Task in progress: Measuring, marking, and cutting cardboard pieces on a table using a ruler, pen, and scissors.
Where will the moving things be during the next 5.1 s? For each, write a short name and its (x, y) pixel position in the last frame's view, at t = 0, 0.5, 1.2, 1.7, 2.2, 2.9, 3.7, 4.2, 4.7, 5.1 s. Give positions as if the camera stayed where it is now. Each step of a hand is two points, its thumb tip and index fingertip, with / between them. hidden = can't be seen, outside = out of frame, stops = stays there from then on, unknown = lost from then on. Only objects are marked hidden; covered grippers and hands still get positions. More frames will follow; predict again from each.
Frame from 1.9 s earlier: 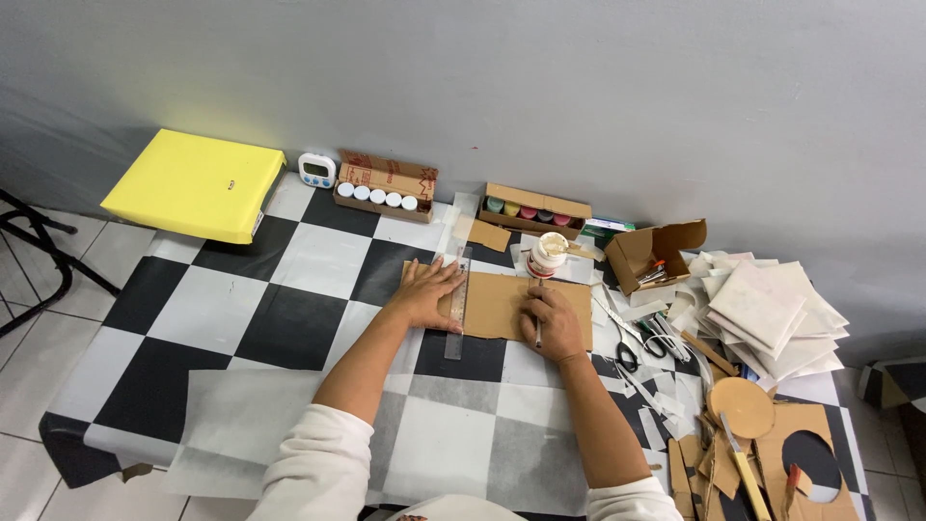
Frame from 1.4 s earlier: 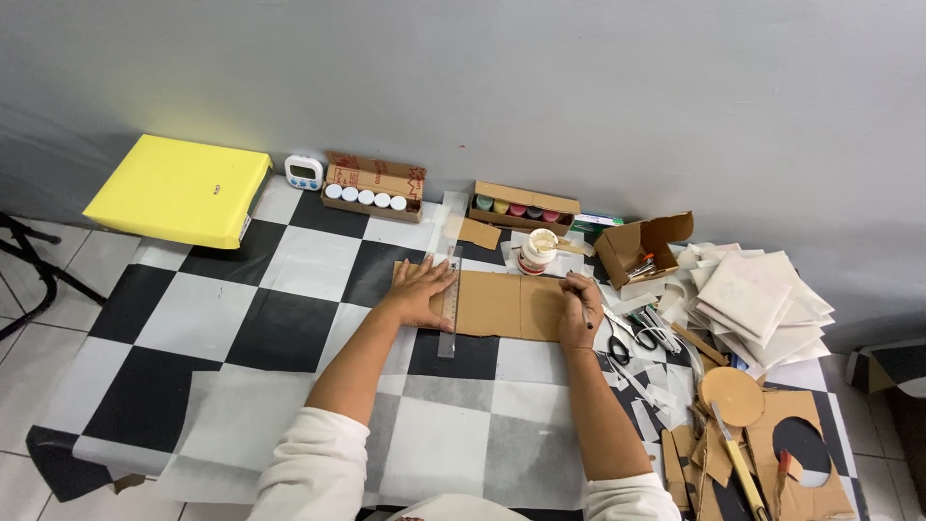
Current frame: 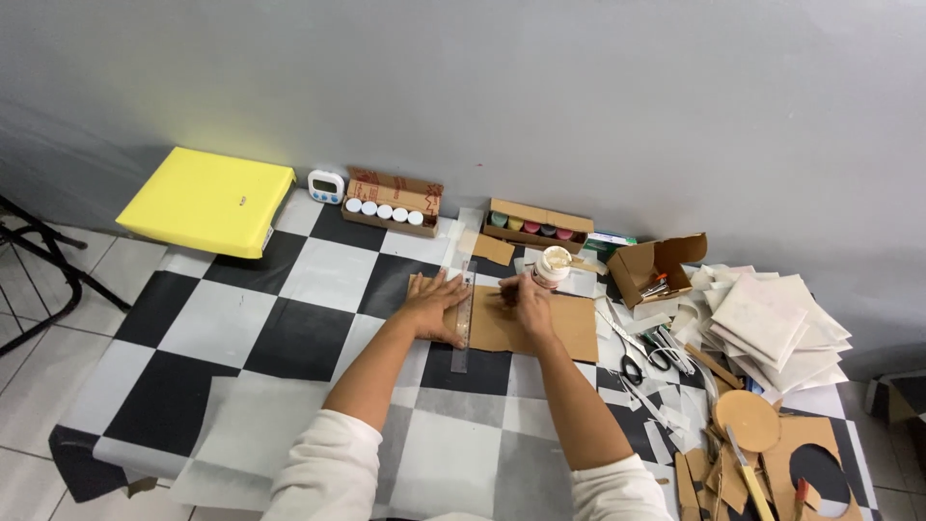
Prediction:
clear plastic ruler: (463, 321) (463, 321) (463, 321) (463, 321) (463, 321) (463, 321) (463, 321) (464, 320) (438, 296) (432, 304)
pen: (518, 292) (512, 292) (506, 294) (504, 297) (502, 315) (513, 310) (500, 338) (540, 351) (556, 345) (555, 347)
left hand: (468, 349)/(471, 289) (467, 348)/(471, 287) (468, 348)/(470, 287) (467, 348)/(470, 288) (467, 348)/(469, 289) (468, 348)/(471, 288) (468, 347)/(471, 289) (470, 333)/(471, 279) (433, 326)/(415, 306) (406, 312)/(414, 306)
right hand: (512, 261)/(500, 286) (486, 285)/(487, 280) (489, 288)/(485, 283) (486, 291)/(483, 285) (485, 308)/(481, 304) (495, 305)/(492, 300) (482, 331)/(480, 327) (527, 337)/(521, 330) (552, 331)/(551, 329) (552, 334)/(551, 333)

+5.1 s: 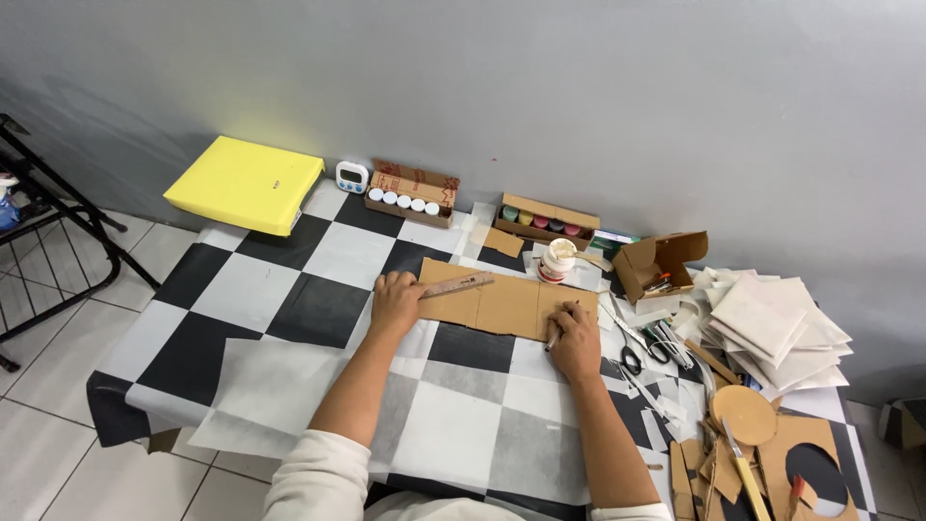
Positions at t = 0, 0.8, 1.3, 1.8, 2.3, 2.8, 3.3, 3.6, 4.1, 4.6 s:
rectangular cardboard strip: (506, 305) (534, 319) stops
clear plastic ruler: (441, 288) (477, 299) (479, 290) (477, 289) (474, 269) stops
pen: (556, 334) (581, 345) (549, 332) (521, 316) (521, 324) stops
left hand: (417, 294)/(424, 290) (460, 310)/(468, 297) (458, 291)/(458, 290) (464, 304)/(464, 293) (473, 306)/(475, 279) (443, 267)/(433, 243) (440, 271)/(429, 256) stops
right hand: (553, 322)/(552, 321) (570, 332)/(581, 330) (562, 320)/(552, 316) (519, 302)/(521, 282) (512, 301)/(517, 283) (525, 298)/(524, 292) (531, 302)/(522, 292) stops

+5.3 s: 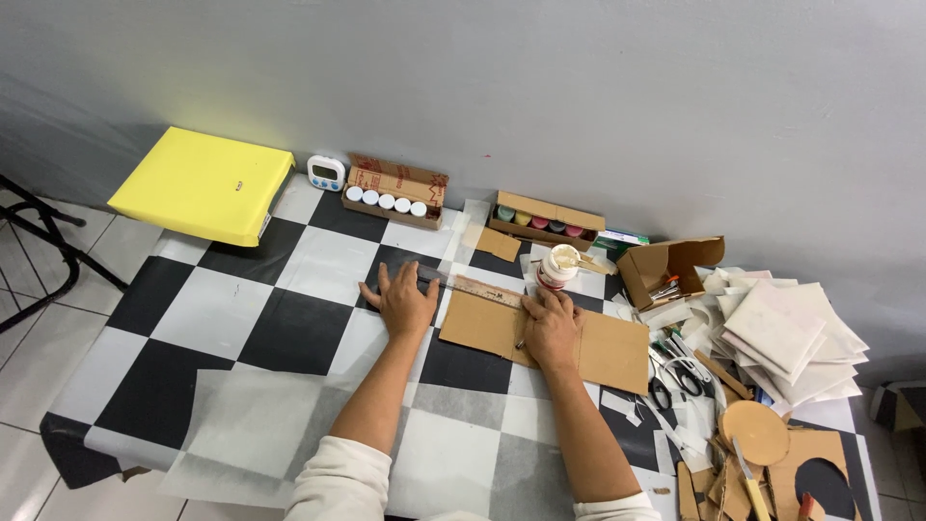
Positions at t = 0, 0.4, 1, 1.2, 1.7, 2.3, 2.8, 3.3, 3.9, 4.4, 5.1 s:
pen: (522, 340) (523, 340) (522, 339) (522, 340) (525, 323) (521, 316) (518, 319) (517, 318) (512, 285) (490, 287) (492, 289)
left hand: (435, 283)/(414, 266) (433, 284)/(422, 275) (434, 285)/(441, 277) (451, 282)/(441, 272) stops
right hand: (533, 311)/(521, 301) (532, 310)/(522, 301) (533, 310)/(521, 302) (533, 308)/(522, 301) (546, 310)/(530, 300) (542, 313)/(532, 312) (537, 314)/(526, 313) (540, 315)/(526, 313) (499, 286)/(504, 283) (473, 288)/(484, 286) (471, 292)/(479, 289)

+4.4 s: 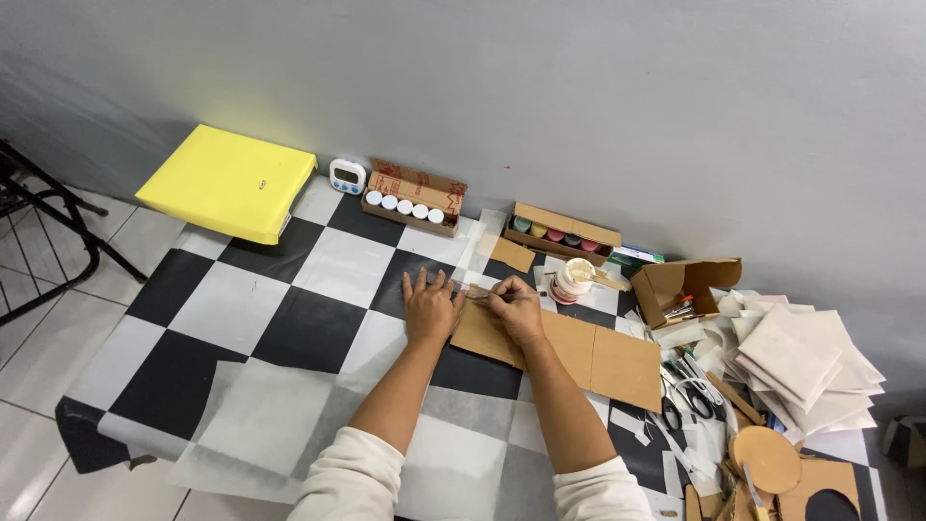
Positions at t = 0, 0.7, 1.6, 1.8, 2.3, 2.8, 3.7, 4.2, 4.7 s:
rectangular cardboard strip: (557, 347) (557, 347) (557, 347) (557, 347) (558, 346) (557, 350) (540, 333) stops
clear plastic ruler: (476, 292) (476, 292) (479, 294) (490, 299) (457, 309) (445, 390) stops
pen: (503, 297) (505, 299) (524, 295) (570, 329) (653, 392) (626, 400) (654, 408) stops
black-handled scissors: (680, 401) (680, 401) (680, 401) (680, 401) (680, 401) (680, 401) (705, 391) (697, 390) (690, 392)
left hand: (464, 291)/(452, 281) (463, 291)/(452, 283) (457, 295)/(458, 269) (454, 301)/(461, 273) (409, 296)/(412, 271) (474, 325)/(453, 298) (449, 313)/(446, 306) stops
right hand: (486, 296)/(497, 295) (484, 301)/(492, 298) (508, 290)/(509, 288) (552, 311)/(549, 305) (661, 370)/(654, 365) (640, 378)/(631, 373) (676, 412)/(687, 393) (682, 411)/(679, 400) (677, 409)/(693, 394)

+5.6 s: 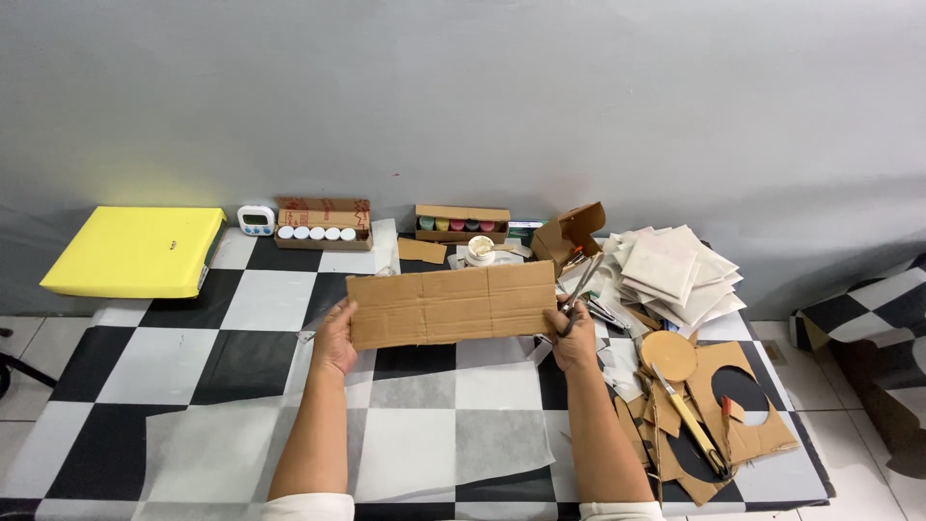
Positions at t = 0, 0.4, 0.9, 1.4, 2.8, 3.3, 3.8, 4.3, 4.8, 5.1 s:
rectangular cardboard strip: (453, 304) (439, 270) (423, 274) (370, 271) (374, 278) stops
black-handled scissors: (574, 297) (564, 289) (546, 284) (455, 333) (433, 321) stops
left hand: (360, 298)/(359, 293) (393, 316)/(401, 323) (433, 305)/(435, 311) (392, 288)/(393, 288) (397, 292)/(390, 289) (397, 291)/(390, 289) (386, 285)/(393, 298) (387, 289)/(390, 295) stops
right hand: (544, 308)/(559, 298) (530, 295)/(548, 287) (511, 292)/(528, 285) (437, 349)/(444, 337) (416, 325)/(422, 332) (417, 329)/(423, 334) (417, 334)/(424, 336) (412, 326)/(419, 332) stops

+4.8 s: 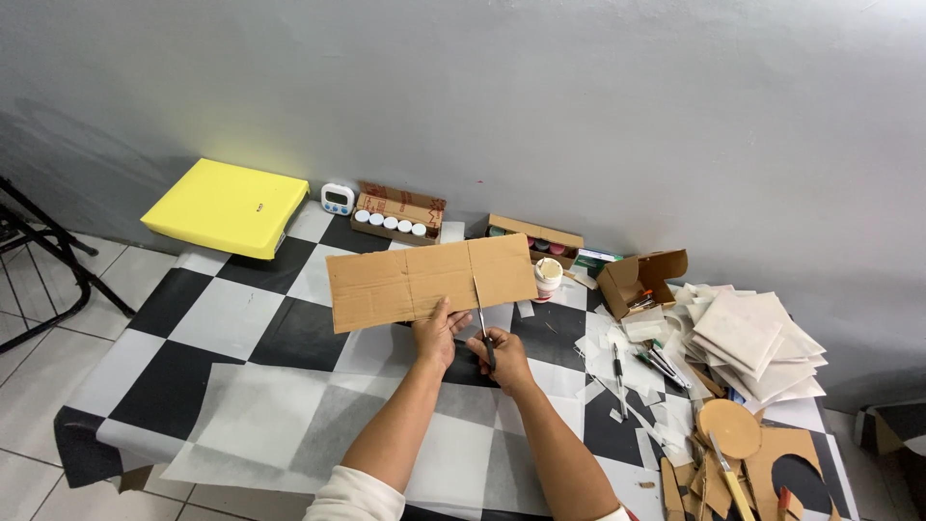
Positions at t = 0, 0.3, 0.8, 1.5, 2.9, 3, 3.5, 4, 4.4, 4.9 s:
rectangular cardboard strip: (433, 282) (434, 282) (435, 283) (432, 286) (529, 262) (553, 263) (553, 260) (563, 269) (556, 276) (551, 276)
black-handled scissors: (486, 333) (487, 331) (489, 334) (488, 333) (547, 312) (559, 313) (540, 336) (540, 345) (531, 344) (528, 343)
left hand: (447, 294)/(450, 299) (451, 297)/(449, 299) (452, 297)/(448, 299) (452, 300)/(447, 301) (395, 286)/(404, 283) (416, 296)/(418, 291) (464, 283)/(461, 278) (477, 292)/(474, 282) (470, 297)/(468, 288) (466, 298)/(463, 288)
right hand: (466, 341)/(473, 344) (467, 335)/(474, 339) (465, 338)/(474, 340) (465, 340)/(474, 338) (524, 294)/(538, 289) (540, 294)/(557, 295) (522, 329)/(520, 327) (518, 350)/(522, 346) (509, 351)/(513, 347) (505, 347)/(508, 345)

